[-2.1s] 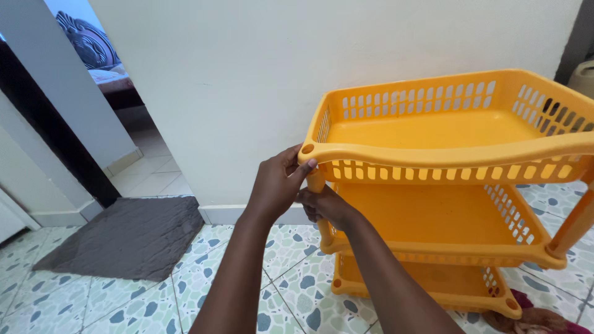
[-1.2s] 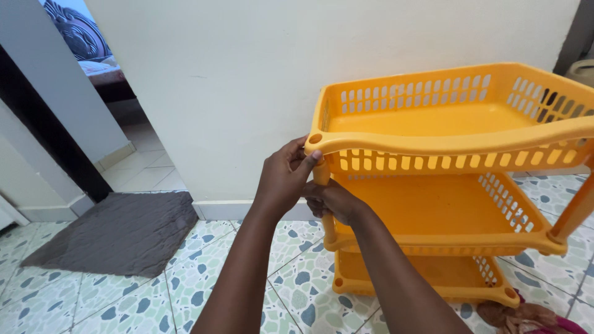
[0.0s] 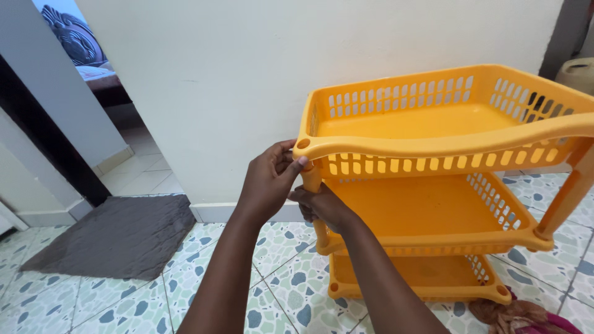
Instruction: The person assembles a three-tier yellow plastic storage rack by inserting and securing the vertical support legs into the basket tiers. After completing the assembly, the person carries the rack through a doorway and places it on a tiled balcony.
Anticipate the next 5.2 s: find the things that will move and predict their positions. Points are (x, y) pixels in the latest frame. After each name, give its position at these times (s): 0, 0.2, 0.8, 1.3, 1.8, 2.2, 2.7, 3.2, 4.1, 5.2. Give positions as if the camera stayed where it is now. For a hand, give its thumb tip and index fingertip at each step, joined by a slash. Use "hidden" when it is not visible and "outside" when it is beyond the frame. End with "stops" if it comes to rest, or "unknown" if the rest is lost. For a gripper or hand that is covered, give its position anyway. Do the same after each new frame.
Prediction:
yellow three-tier plastic rack: (422, 184) (423, 183) (434, 178) (445, 178) (443, 184) (438, 178) (442, 177) (444, 179) (418, 189) (422, 186)
left hand: (305, 160)/(299, 144) (305, 160)/(299, 145) (324, 113)/(320, 93) (338, 132)/(343, 128) (329, 149)/(334, 145) (322, 177)/(340, 117) (324, 175)/(342, 126) (327, 169)/(340, 123) (285, 152)/(313, 154) (297, 155)/(316, 161)
right hand: (292, 193)/(302, 202) (291, 193)/(302, 203) (301, 175)/(319, 183) (303, 189)/(325, 198) (291, 201)/(306, 204) (304, 190)/(323, 196) (309, 188)/(331, 196) (309, 184)/(326, 195) (303, 160)/(297, 112) (273, 118)/(286, 91)

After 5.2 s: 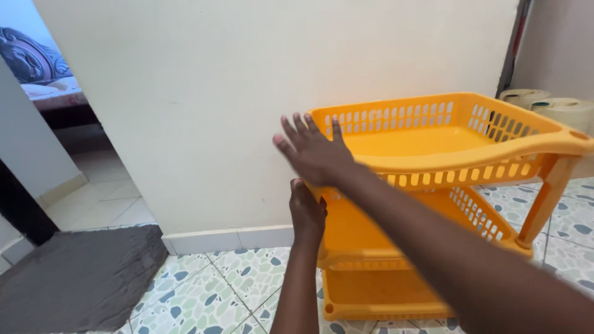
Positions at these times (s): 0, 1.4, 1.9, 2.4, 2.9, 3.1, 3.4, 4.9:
yellow three-tier plastic rack: (420, 206) (400, 200) (396, 197) (392, 209) (375, 226) (379, 225) (393, 218) (406, 207)
yellow plastic support leg: outside outside outside outside outside outside (281, 332) (311, 294)
left hand: (295, 180)/(314, 185) (283, 162)/(289, 164) (282, 185)/(301, 195) outside outside outside outside/(250, 329) (290, 271)/(299, 268)
right hand: (277, 144)/(286, 117) (267, 156)/(297, 124) (275, 166)/(300, 148) (298, 177)/(321, 156) (293, 189)/(302, 179) (308, 191)/(304, 189) (297, 244)/(294, 242) (308, 269)/(324, 253)

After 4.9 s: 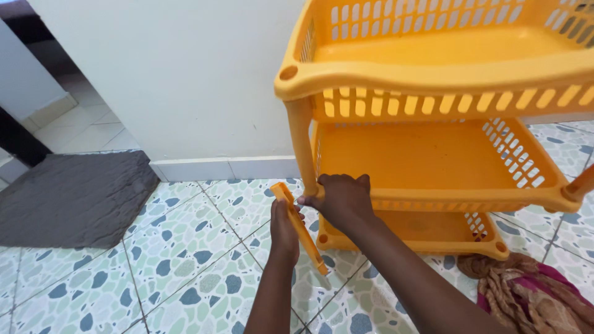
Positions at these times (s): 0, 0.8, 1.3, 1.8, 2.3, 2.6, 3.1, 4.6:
yellow three-tier plastic rack: (434, 130) (432, 118) (432, 118) (433, 123) (435, 126) (438, 121) (444, 118) (334, 149)
yellow plastic support leg: (300, 228) (311, 211) (320, 216) (322, 219) (322, 229) (226, 219) stops
left hand: (281, 201)/(292, 199) (314, 198)/(301, 191) (332, 209)/(316, 209) (333, 209)/(319, 208) (328, 209)/(317, 202) (289, 169)/(303, 163) (308, 134)/(315, 141) (206, 134)/(201, 130)
right hand: (299, 200)/(321, 184) (304, 171)/(330, 163) (302, 176)/(326, 169) (311, 183)/(331, 174) (310, 191)/(328, 187) (325, 160)/(331, 147) (320, 189)/(322, 173) (434, 231)/(403, 205)

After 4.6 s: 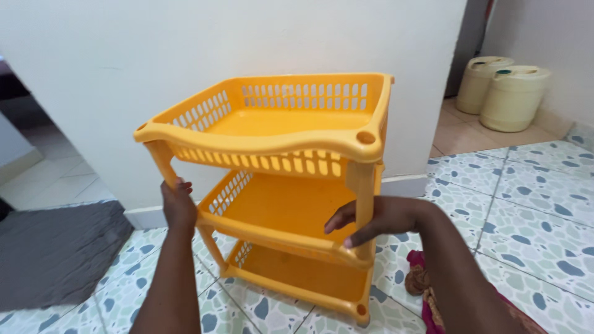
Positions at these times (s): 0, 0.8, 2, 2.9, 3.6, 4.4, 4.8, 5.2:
yellow three-tier plastic rack: (283, 190) (260, 176) (260, 194) (260, 194) (260, 194) (260, 175) stops
yellow plastic support leg: hidden hidden outside outside (339, 268) (373, 246) (370, 231) (355, 241)
left hand: (181, 183)/(177, 180) (183, 217)/(171, 220) (157, 330)/(125, 330) (175, 313)/(153, 318) (329, 238)/(327, 227) (333, 214)/(328, 199) (328, 206)/(323, 190) (331, 207)/(327, 191)
right hand: (349, 245)/(334, 229) (328, 189)/(347, 194) (168, 296)/(171, 252) (179, 309)/(182, 283) (333, 242)/(341, 239) (359, 224)/(366, 221) (359, 210)/(363, 213) (340, 228)/(343, 227)

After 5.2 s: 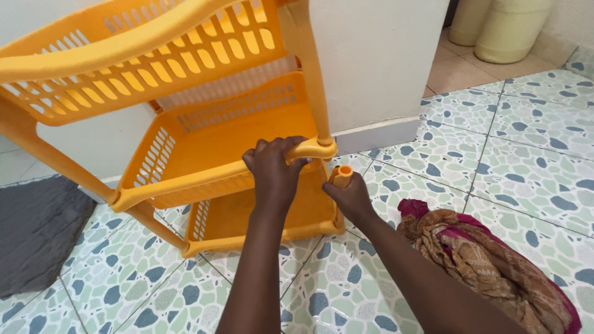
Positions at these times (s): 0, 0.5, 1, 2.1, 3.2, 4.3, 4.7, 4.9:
left hand: (309, 161)/(303, 142) (314, 165)/(308, 147) (316, 172)/(318, 151) (303, 165)/(315, 146) (298, 163)/(309, 141) (305, 160)/(317, 144) (306, 166)/(320, 149) (306, 168)/(318, 152)
right hand: (323, 184)/(327, 182) (319, 186)/(323, 182) (321, 189)/(323, 183) (322, 178)/(332, 173) (329, 179)/(335, 173) (325, 174)/(336, 167) (325, 175)/(335, 171) (325, 179)/(335, 174)

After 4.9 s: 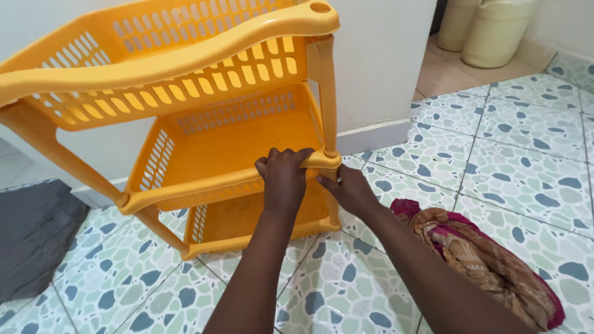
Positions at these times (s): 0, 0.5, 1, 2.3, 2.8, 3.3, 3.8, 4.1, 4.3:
left hand: (300, 169)/(312, 153) (299, 168)/(311, 152) (298, 170)/(309, 154) (300, 170)/(315, 152) (296, 174)/(315, 158) (299, 180)/(315, 162) (303, 177)/(314, 157) (304, 183)/(313, 165) (307, 185)/(313, 164)
right hand: (319, 180)/(328, 175) (319, 179)/(328, 175) (318, 180)/(327, 176) (313, 188)/(321, 178) (297, 124)/(303, 125) (307, 129)/(311, 141) (301, 96)/(308, 107) (305, 105)/(313, 111) (303, 101)/(311, 112)

